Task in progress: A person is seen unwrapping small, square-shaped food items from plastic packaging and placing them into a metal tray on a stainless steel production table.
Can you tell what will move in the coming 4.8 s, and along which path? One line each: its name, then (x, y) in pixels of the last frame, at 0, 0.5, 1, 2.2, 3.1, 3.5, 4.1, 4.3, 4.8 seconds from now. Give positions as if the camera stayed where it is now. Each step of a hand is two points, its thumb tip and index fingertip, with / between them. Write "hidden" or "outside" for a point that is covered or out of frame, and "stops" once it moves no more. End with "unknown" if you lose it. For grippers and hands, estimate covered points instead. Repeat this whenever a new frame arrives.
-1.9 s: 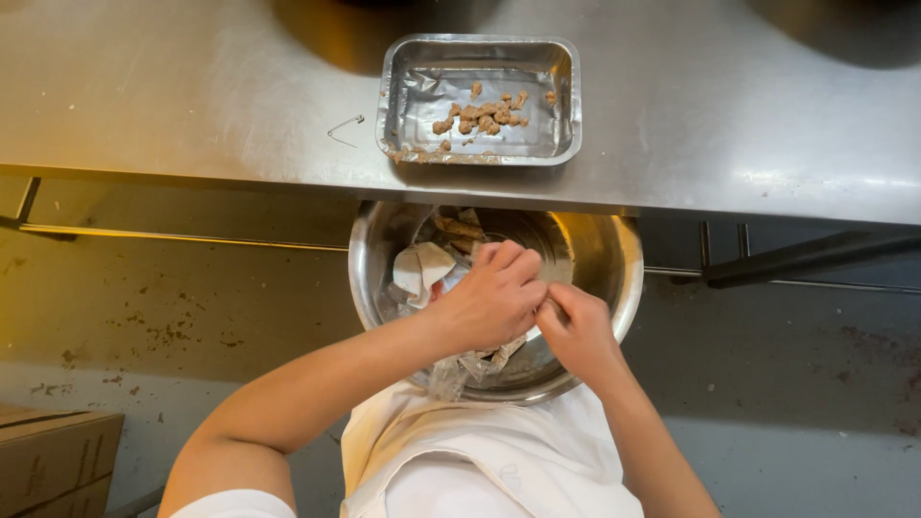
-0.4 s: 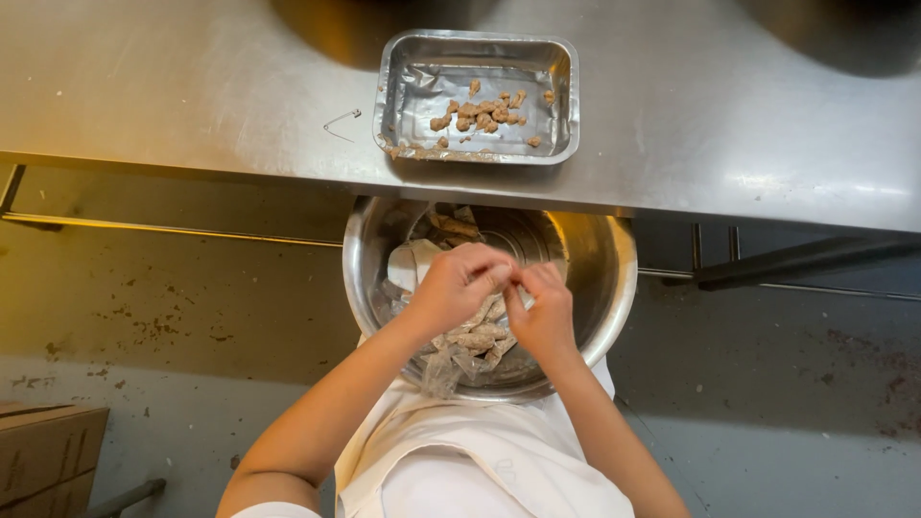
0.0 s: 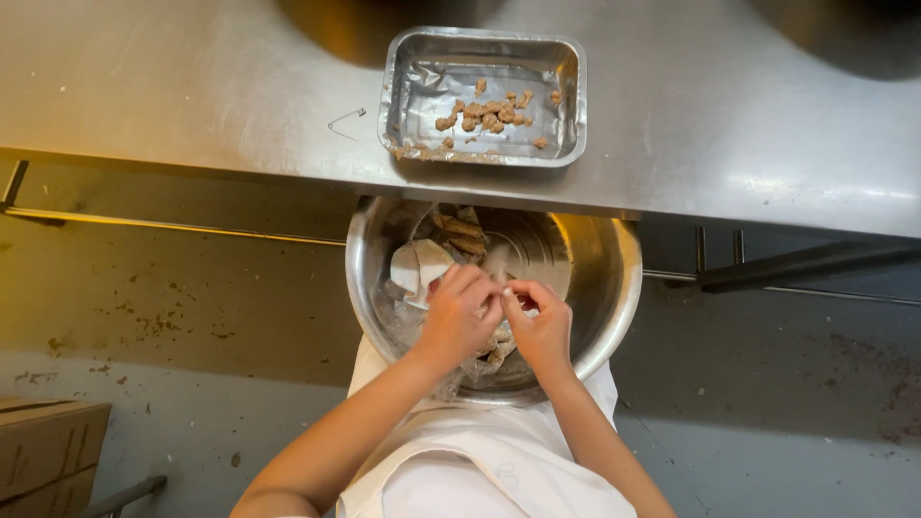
white cloth with orange print: (420, 270) (420, 270) (440, 283) (416, 257) stops
plastic-wrapped brown food stick: (502, 295) (487, 333) (497, 325) outside hidden hidden hidden hidden hidden
plastic-wrapped brown food stick: hidden hidden hidden hidden (491, 320) (504, 314) (627, 323) (600, 289) (495, 301)
left hand: (497, 293)/(499, 297) (487, 331)/(490, 328) (450, 282)/(452, 271) (394, 108)/(368, 35) (468, 226)/(473, 243) (486, 296)/(500, 271) (523, 147)/(535, 117) (502, 228)/(515, 187) (484, 260)/(491, 271)
right hand: (504, 296)/(503, 288) (493, 334)/(489, 328) (500, 300)/(488, 303) (492, 280)/(497, 288) (492, 297)/(480, 306) (499, 293)/(486, 299) (639, 305)/(616, 324) (597, 283)/(588, 289) (517, 279)/(511, 277)

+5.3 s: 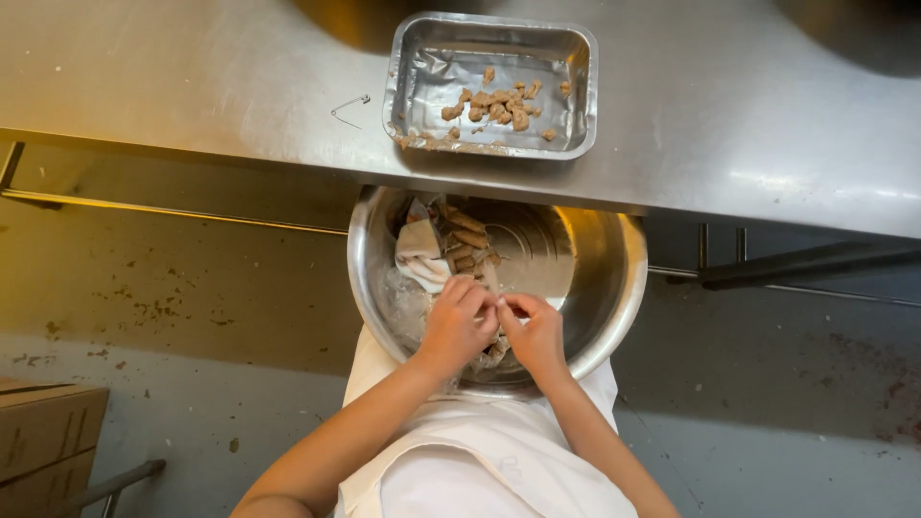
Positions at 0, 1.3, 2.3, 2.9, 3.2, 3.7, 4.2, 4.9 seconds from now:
white cloth with orange print: (420, 252) (462, 297) (423, 245) stops
plastic-wrapped brown food stick: (498, 309) (481, 324) hidden hidden hidden hidden hidden hidden
plastic-wrapped brown food stick: hidden hidden hidden (477, 308) (478, 324) (505, 311) (639, 323) (500, 261)
left hand: (492, 304)/(493, 305) (472, 296)/(469, 282) (374, 164)/(380, 127) (483, 243)/(496, 250) (457, 230)/(464, 236) (490, 295)/(497, 281) (554, 169)/(556, 162) (505, 280)/(516, 298)
right hand: (502, 304)/(498, 300) (473, 295)/(462, 304) (443, 229)/(446, 216) (479, 273)/(466, 270) (485, 305)/(475, 311) (504, 294)/(495, 308) (653, 308)/(627, 333) (534, 252)/(526, 252)

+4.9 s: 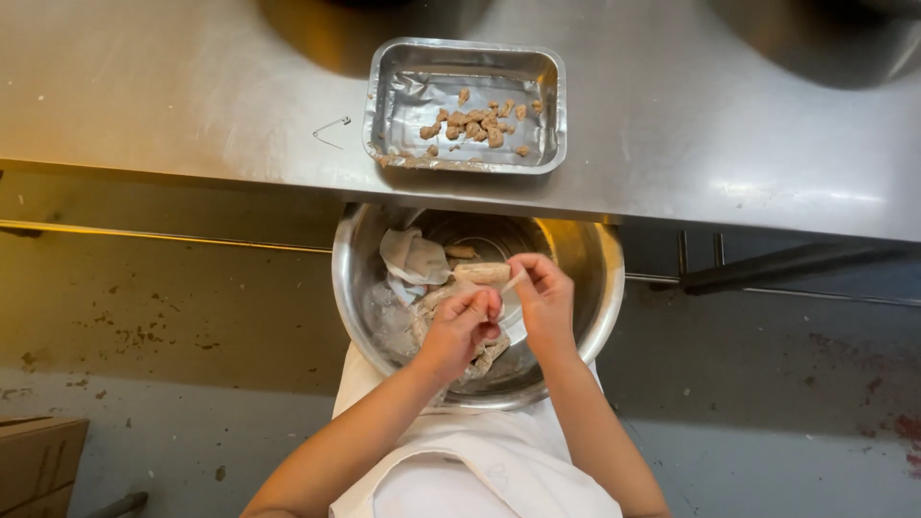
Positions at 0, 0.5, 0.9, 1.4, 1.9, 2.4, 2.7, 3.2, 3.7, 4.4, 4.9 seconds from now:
white cloth with orange print: (413, 260) (413, 260) (413, 260) (413, 260) (426, 268) (407, 316) (378, 254) (461, 237) (492, 239) stops
plastic-wrapped brown food stick: (484, 272) (485, 304) (478, 320) (476, 334) (488, 326) (434, 347) (423, 292) hidden hidden hidden hidden
left hand: (488, 290)/(500, 308) (486, 304)/(485, 288) (474, 320)/(473, 314) (469, 322)/(471, 320) (430, 280)/(430, 272) (404, 305)/(411, 317) (439, 304)/(428, 264) (429, 256)/(437, 234) (470, 335)/(480, 326) (469, 263)/(475, 272) (428, 264)/(443, 251)
right hand: (516, 263)/(508, 263) (491, 305)/(491, 299) (486, 315)/(490, 304) (481, 325)/(472, 315) (490, 305)/(479, 304) (432, 345)/(426, 354) (450, 261)/(434, 253) (486, 280)/(490, 259) (506, 277)/(516, 258) (481, 306)/(465, 305) (485, 309)/(477, 325)

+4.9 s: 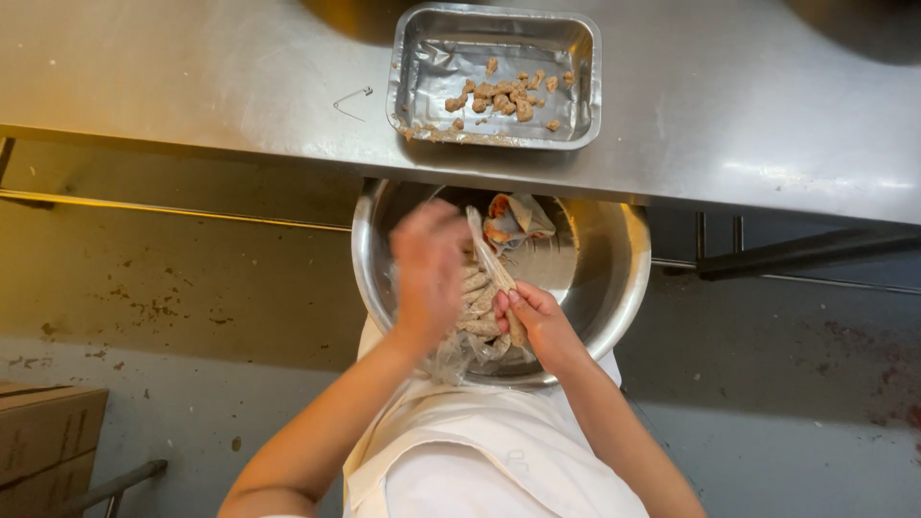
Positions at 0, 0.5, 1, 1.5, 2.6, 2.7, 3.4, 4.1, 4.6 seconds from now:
white cloth with orange print: (518, 219) (518, 219) (518, 219) (518, 219) (518, 219) (518, 219) (536, 253) (461, 226) (461, 226)
plastic-wrapped brown food stick: (515, 321) (562, 299) (612, 281) (500, 284) (513, 298) (522, 293) (540, 282) hidden hidden
left hand: (456, 243)/(472, 230) (545, 285)/(537, 282) (497, 191)/(521, 151) (499, 240)/(507, 254) (508, 294)/(510, 289) (520, 284)/(523, 283) (543, 251)/(524, 258) (442, 215)/(449, 186) (512, 291)/(512, 263)
right hand: (510, 291)/(501, 308) (561, 292)/(554, 309) (603, 281)/(594, 283) (523, 255)/(517, 257) (512, 295)/(511, 283) (524, 294)/(517, 289) (536, 256)/(526, 260) (482, 334)/(473, 314) (523, 240)/(520, 243)

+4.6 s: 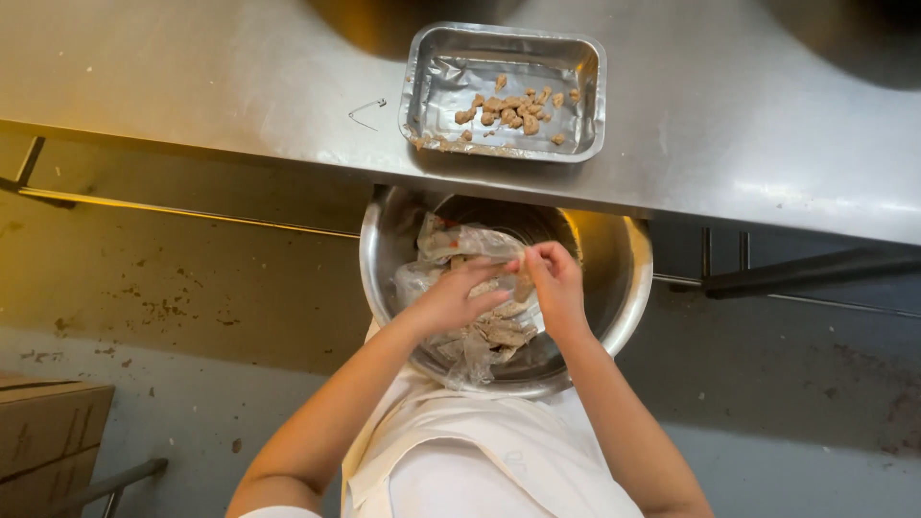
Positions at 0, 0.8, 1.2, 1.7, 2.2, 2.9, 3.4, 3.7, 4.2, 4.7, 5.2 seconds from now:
white cloth with orange print: (463, 242) (463, 242) (463, 242) (463, 242) (463, 242) (463, 242) (463, 242) (469, 239) (480, 256) (431, 226) (431, 226)
plastic-wrapped brown food stick: (524, 282) (511, 298) (598, 298) (598, 284) (501, 292) (504, 319) (507, 307) (519, 311) (499, 282) hidden hidden
left hand: (511, 297)/(512, 271) (495, 280)/(513, 253) (533, 246)/(531, 238) (521, 257)/(534, 220) (503, 259)/(510, 271) (499, 308)/(498, 304) (507, 287)/(505, 286) (455, 258)/(460, 250) (476, 230)/(478, 236) (435, 276)/(449, 268) (469, 308)/(463, 307)
right hand: (523, 248)/(520, 251) (510, 274)/(501, 293) (587, 287)/(579, 305) (585, 278)/(581, 284) (517, 272)/(514, 271) (509, 309)/(512, 299) (507, 302)/(498, 297) (521, 284)/(510, 287) (494, 262)/(484, 263) (467, 299)/(461, 298) (504, 277)/(505, 281)

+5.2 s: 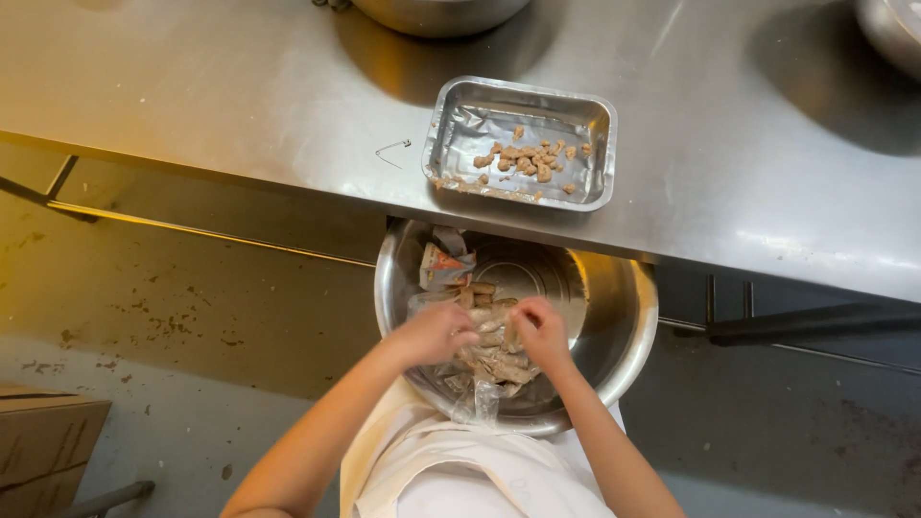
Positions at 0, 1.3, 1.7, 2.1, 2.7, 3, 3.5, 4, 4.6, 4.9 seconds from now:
plastic-wrapped brown food stick: (511, 328) (517, 334) (575, 326) (636, 242) (606, 224) (603, 222) (603, 268) (517, 314) (513, 330) (511, 351)
left hand: (479, 341)/(473, 340) (512, 317)/(530, 292) (546, 306)/(541, 302) (460, 179)/(499, 137) (542, 223)/(588, 181) (406, 200)/(454, 160) (497, 252)/(509, 211) (523, 303)/(528, 311) (511, 328)/(512, 321) (503, 344)/(500, 343)
right hand: (513, 313)/(514, 316) (516, 311)/(505, 326) (565, 317)/(561, 329) (640, 210)/(627, 226) (613, 195)/(600, 197) (616, 195)/(604, 195) (617, 235)/(600, 242) (511, 296)/(512, 296) (512, 325)/(512, 322) (512, 342)/(511, 331)

